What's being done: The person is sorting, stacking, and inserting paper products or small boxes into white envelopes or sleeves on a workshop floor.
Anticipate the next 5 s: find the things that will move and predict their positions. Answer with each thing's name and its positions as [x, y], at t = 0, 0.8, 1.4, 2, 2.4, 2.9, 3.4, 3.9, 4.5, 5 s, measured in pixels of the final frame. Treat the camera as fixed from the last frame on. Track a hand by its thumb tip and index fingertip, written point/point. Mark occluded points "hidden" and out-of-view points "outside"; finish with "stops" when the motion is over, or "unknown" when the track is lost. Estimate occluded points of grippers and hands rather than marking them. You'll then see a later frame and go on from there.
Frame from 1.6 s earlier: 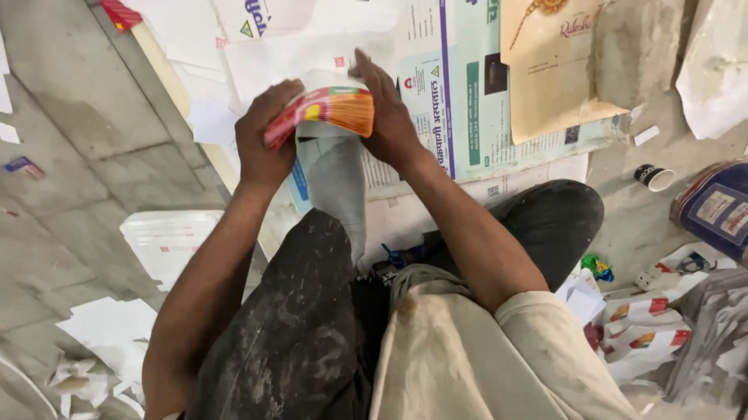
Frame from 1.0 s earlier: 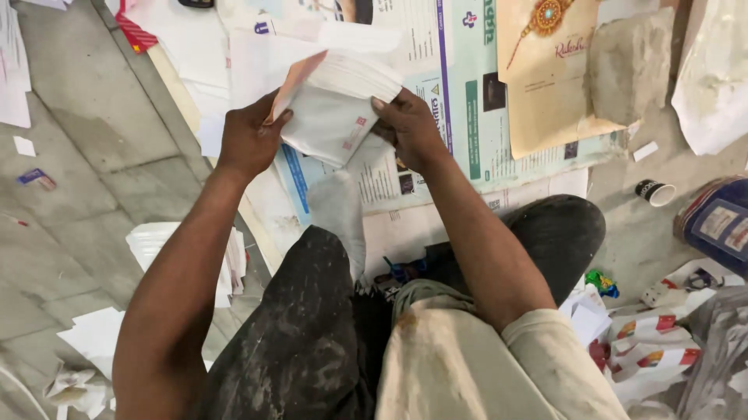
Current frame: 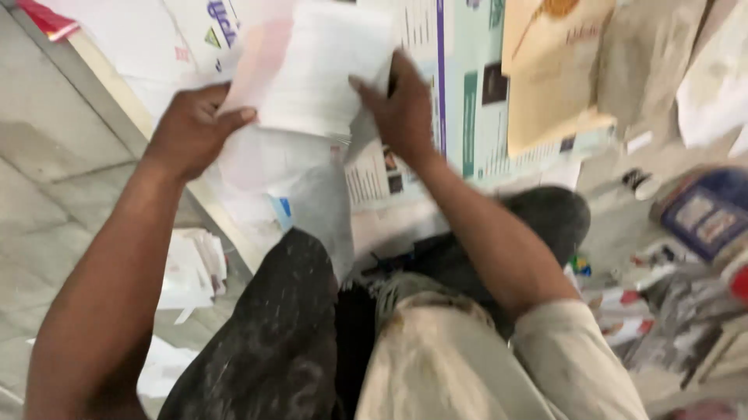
stack of white envelopes with colorful flaps: [310, 79] [335, 117] [296, 81] [314, 82] [327, 129] [326, 148] [302, 82] [303, 137] [294, 87] [285, 105]
left hand: [259, 109]/[259, 87] [279, 186]/[294, 154] [256, 110]/[242, 99] [266, 144]/[255, 117] [273, 178]/[286, 155] [275, 189]/[294, 164] [250, 130]/[227, 124] [304, 168]/[277, 133] [284, 124]/[268, 86] [282, 131]/[271, 98]
right hand: [342, 105]/[350, 97] [366, 150]/[355, 123] [349, 107]/[370, 55] [349, 117]/[359, 120] [393, 127]/[398, 96] [376, 151]/[368, 120] [349, 155]/[361, 108] [328, 155]/[361, 80] [354, 97]/[342, 74] [344, 120]/[336, 92]

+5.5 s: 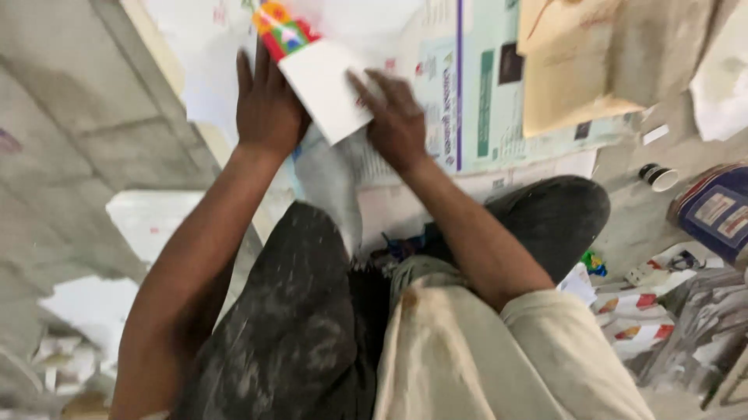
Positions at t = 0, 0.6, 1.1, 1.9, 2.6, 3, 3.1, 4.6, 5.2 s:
stack of white envelopes with colorful flaps: [321, 76] [350, 66] [353, 52] [317, 63] [319, 75] [310, 70] [304, 73] stops
left hand: [314, 96]/[290, 45] [315, 128]/[303, 49] [312, 121]/[286, 51] [266, 57]/[254, 26] [271, 58]/[259, 29] [258, 67]/[258, 63] [253, 66]/[253, 61] [252, 63]/[246, 56] [248, 67]/[242, 61]
right hand: [374, 91]/[365, 61] [373, 106]/[379, 105] [415, 68]/[417, 41] [337, 52]/[355, 64] [376, 88]/[391, 71] [361, 48]/[360, 39] [332, 52]/[322, 38] [317, 59]/[308, 42] [353, 111]/[366, 99]

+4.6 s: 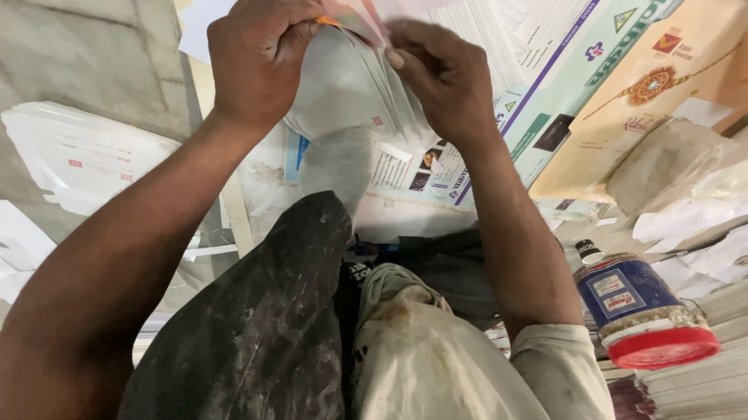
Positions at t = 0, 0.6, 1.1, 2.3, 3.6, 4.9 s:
stack of white envelopes with colorful flaps: [368, 72] [369, 71] [377, 59] [373, 63] [379, 41] [401, 28]
left hand: [315, 21]/[315, 12] [306, 22]/[306, 14] [319, 11]/[317, 4] [297, 28]/[290, 18] [321, 44]/outside [358, 76]/[348, 59]
right hand: [395, 56]/[394, 31] [402, 128]/[416, 118] [397, 128]/[422, 142] [405, 121]/[385, 101] [425, 58]/outside [436, 39]/outside

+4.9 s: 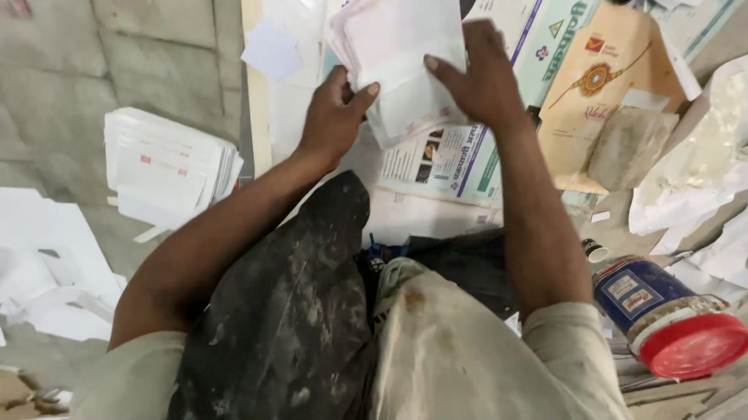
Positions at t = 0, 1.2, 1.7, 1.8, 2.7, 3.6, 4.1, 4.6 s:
stack of white envelopes with colorful flaps: [403, 64] [425, 86] [415, 101] [420, 86] [402, 125] [365, 202] [374, 191] [435, 100]
left hand: [376, 98]/[368, 90] [384, 117]/[396, 66] [381, 115]/[366, 44] [386, 107]/[361, 30] [388, 133]/[378, 96] [361, 157]/[367, 124] [375, 162]/[380, 129] [391, 100]/[401, 96]
right hand: [428, 67]/[447, 43] [433, 114]/[492, 39] [407, 138]/[475, 81] [426, 111]/[455, 87] [405, 143]/[447, 100] [469, 247]/[445, 217] [472, 221]/[460, 216] [429, 154]/[468, 105]

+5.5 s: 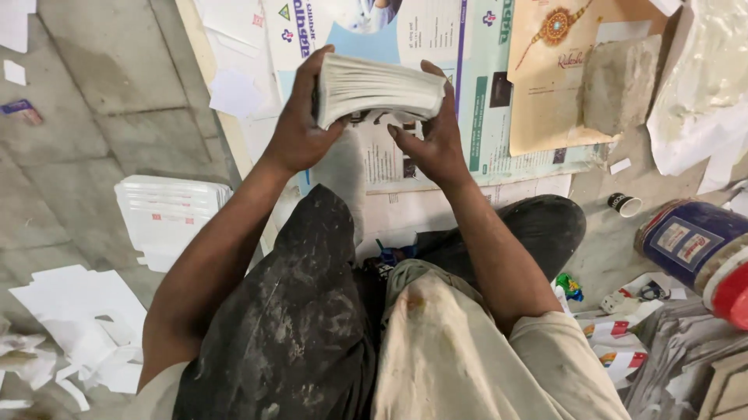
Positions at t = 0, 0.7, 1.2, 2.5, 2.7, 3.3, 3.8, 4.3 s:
stack of white envelopes with colorful flaps: [380, 90] [370, 125] [381, 103] [424, 63] [423, 76] [449, 96] [463, 93] [442, 95]
left hand: [347, 119]/[324, 53] [348, 129]/[329, 71] [365, 106]/[354, 69] [395, 90]/[384, 8] [396, 87]/[387, 15] [434, 81]/[426, 59] [443, 71]/[436, 37] [450, 116]/[471, 54]
right hand: [391, 129]/[418, 77] [375, 118]/[391, 95] [425, 116]/[422, 84] [434, 98]/[470, 51] [426, 94]/[466, 55] [473, 94]/[484, 89] [488, 95]/[493, 81] [469, 94]/[484, 91]

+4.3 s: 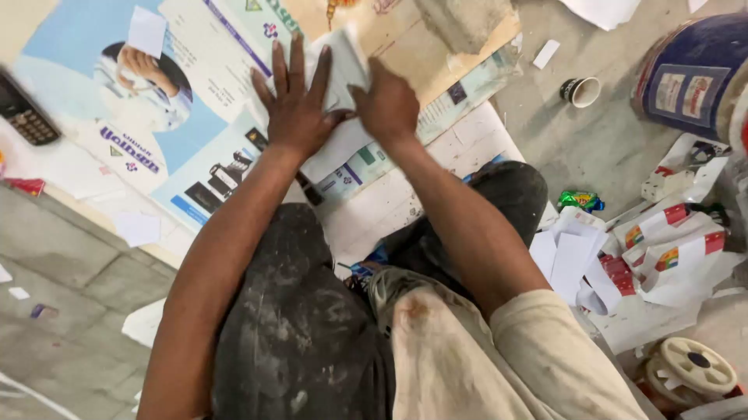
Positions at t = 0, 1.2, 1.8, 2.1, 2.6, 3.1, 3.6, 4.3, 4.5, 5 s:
stack of white envelopes with colorful flaps: [327, 105] [321, 88] [326, 86] [321, 83] [325, 88] [323, 89] [319, 91] [314, 98] [308, 103] [314, 97]
gray-beige stone block: [470, 19] [470, 19] [470, 19] [470, 19] [470, 19] [470, 19] [470, 19] [470, 19] [470, 19] outside
left hand: [353, 114]/[325, 46] [251, 114]/[210, 89] [269, 130]/[260, 117] [265, 124]/[261, 120] [279, 129]/[262, 113] [258, 127]/[249, 112] [272, 162]/[247, 138] [255, 174]/[253, 163] [287, 170]/[290, 144] [368, 107]/[391, 82]
right hand: [350, 88]/[366, 67] [337, 157]/[324, 133] [340, 157]/[324, 133] [341, 157]/[323, 132] [341, 160]/[324, 133] [345, 162]/[317, 142] [340, 164]/[326, 147] [324, 132]/[298, 120] [328, 115]/[309, 97] [452, 13]/outside

